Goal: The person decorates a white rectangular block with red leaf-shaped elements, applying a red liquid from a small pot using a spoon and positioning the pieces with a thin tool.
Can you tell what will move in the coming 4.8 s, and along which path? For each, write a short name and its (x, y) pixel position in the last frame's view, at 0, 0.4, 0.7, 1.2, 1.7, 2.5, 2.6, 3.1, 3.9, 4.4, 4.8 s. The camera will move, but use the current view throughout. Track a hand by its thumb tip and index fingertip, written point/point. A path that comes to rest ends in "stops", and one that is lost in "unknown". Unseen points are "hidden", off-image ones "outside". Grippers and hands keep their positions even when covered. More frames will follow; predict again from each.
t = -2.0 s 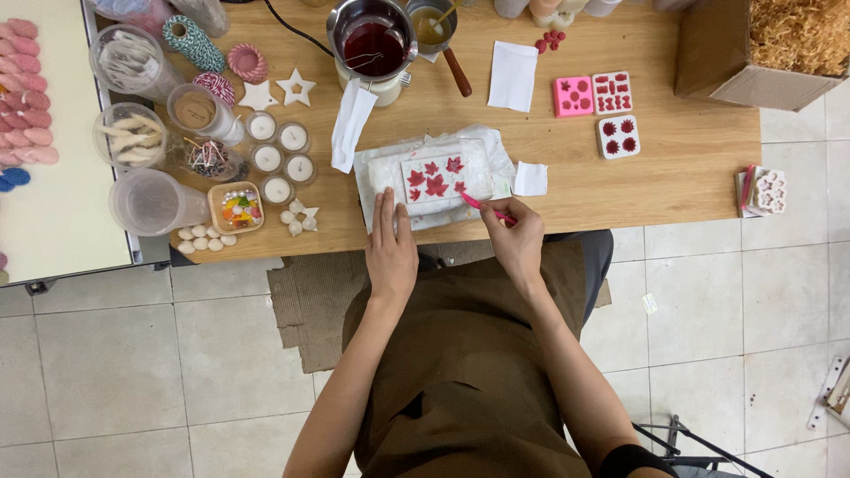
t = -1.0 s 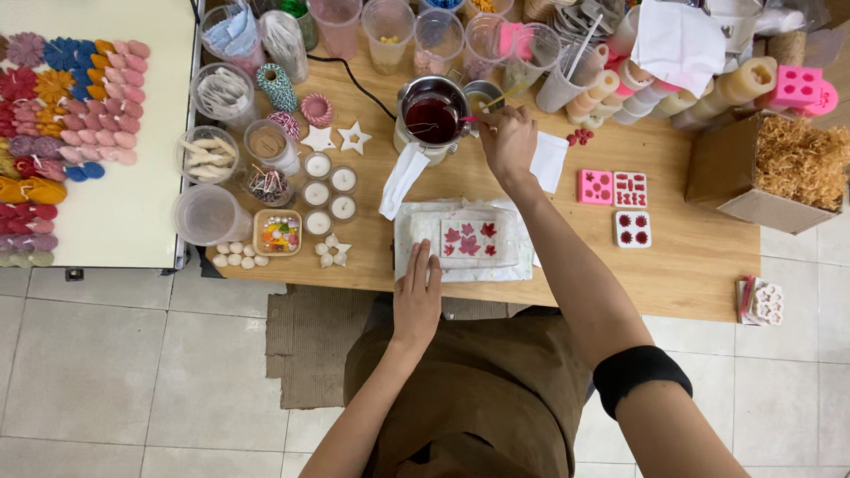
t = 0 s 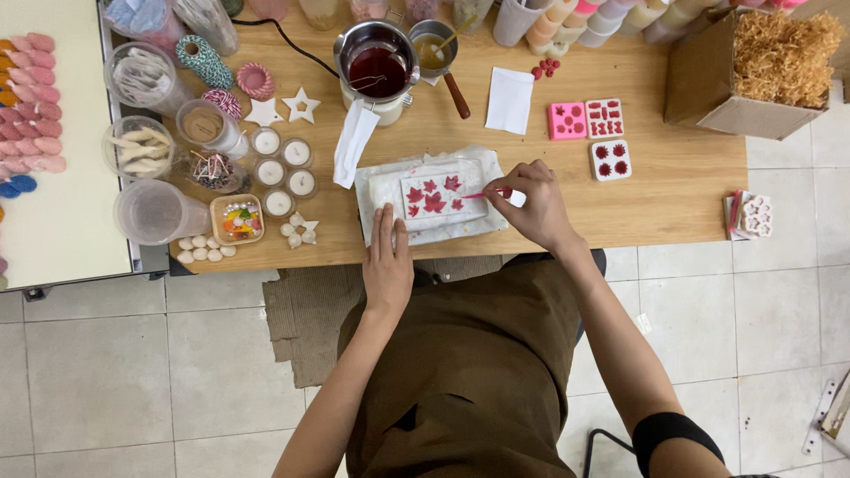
thin pink plastic tool: (486, 194) (468, 191) (470, 192) (469, 194) (470, 196) (444, 62) (433, 54) (433, 53) (454, 57) (440, 65) (443, 62)
left hand: (397, 245)/(395, 221) (401, 246)/(396, 221) (399, 246)/(396, 222) (399, 247)/(397, 223) (400, 246)/(398, 222) (406, 245)/(402, 220) (406, 245)/(403, 219) (408, 245)/(405, 217) (413, 243)/(414, 218) stops
right hand: (489, 196)/(490, 188) (478, 188)/(476, 183) (480, 189)/(477, 182) (478, 188)/(477, 183) (480, 190)/(478, 185) (452, 62)/(448, 53) (442, 57)/(438, 44) (444, 55)/(441, 48) (458, 58)/(460, 47) (452, 65)/(451, 59) (453, 64)/(453, 57)

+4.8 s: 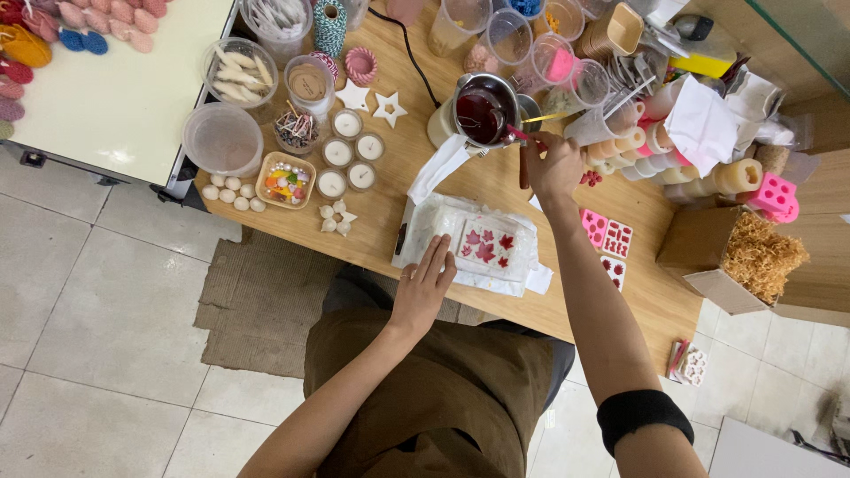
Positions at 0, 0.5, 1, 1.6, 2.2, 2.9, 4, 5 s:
thin pink plastic tool: (522, 135) (518, 142) (515, 141) (513, 141) (521, 142) (515, 142) (509, 133) (504, 128)
right hand: (530, 141)/(532, 135) (526, 148)/(528, 146) (523, 150)/(522, 150) (522, 149)/(520, 149) (527, 152)/(527, 150) (522, 153)/(521, 153) (520, 124)/(541, 111) (517, 114)/(533, 108)

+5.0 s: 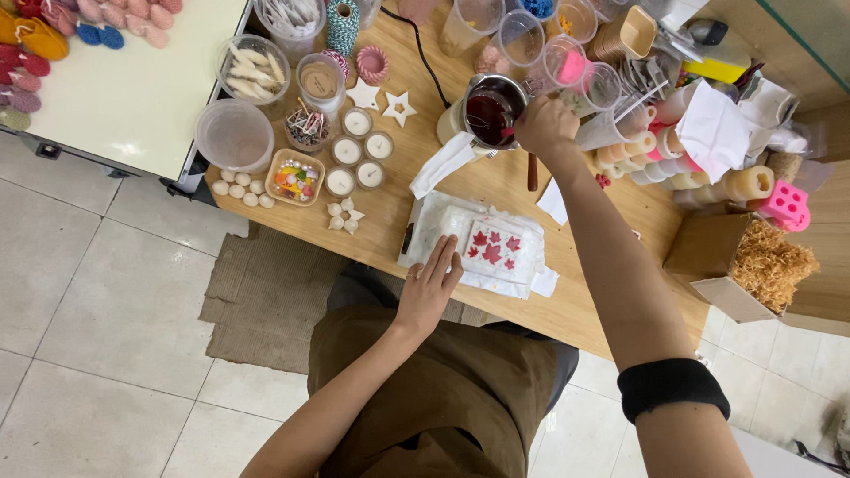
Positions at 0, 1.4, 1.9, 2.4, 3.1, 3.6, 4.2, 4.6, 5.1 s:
thin pink plastic tool: (509, 131) (515, 140) (519, 140) (513, 144) (511, 140) (509, 141) (516, 144) (517, 145) (541, 138)
right hand: (522, 118)/(538, 112) (523, 150)/(523, 154) (524, 151)/(523, 157) (521, 147)/(522, 146) (520, 141)/(523, 145) (520, 147)/(518, 143) (533, 178)/(524, 143) (532, 179)/(527, 149) (547, 142)/(545, 139)

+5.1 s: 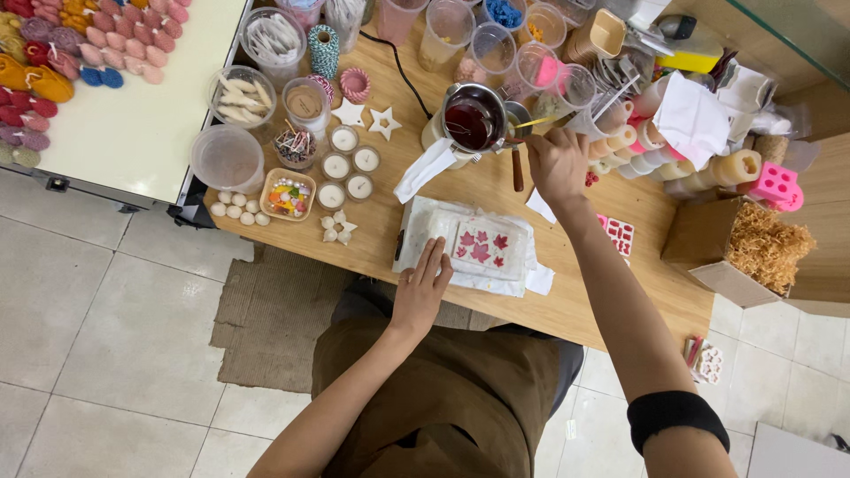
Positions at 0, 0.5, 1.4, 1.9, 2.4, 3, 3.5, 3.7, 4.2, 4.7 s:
thin pink plastic tool: (523, 139) (510, 141) (504, 141) (506, 124) (506, 133) (512, 131) (511, 132) (515, 138) (497, 142) (501, 133)
right hand: (529, 143)/(527, 140) (523, 128)/(536, 123) (519, 128)/(534, 119) (515, 119)/(521, 122) (510, 137)/(507, 134) (513, 136)/(511, 132) (521, 135)/(520, 130) (519, 135)/(522, 133) (505, 146)/(505, 145) (509, 135)/(512, 134)

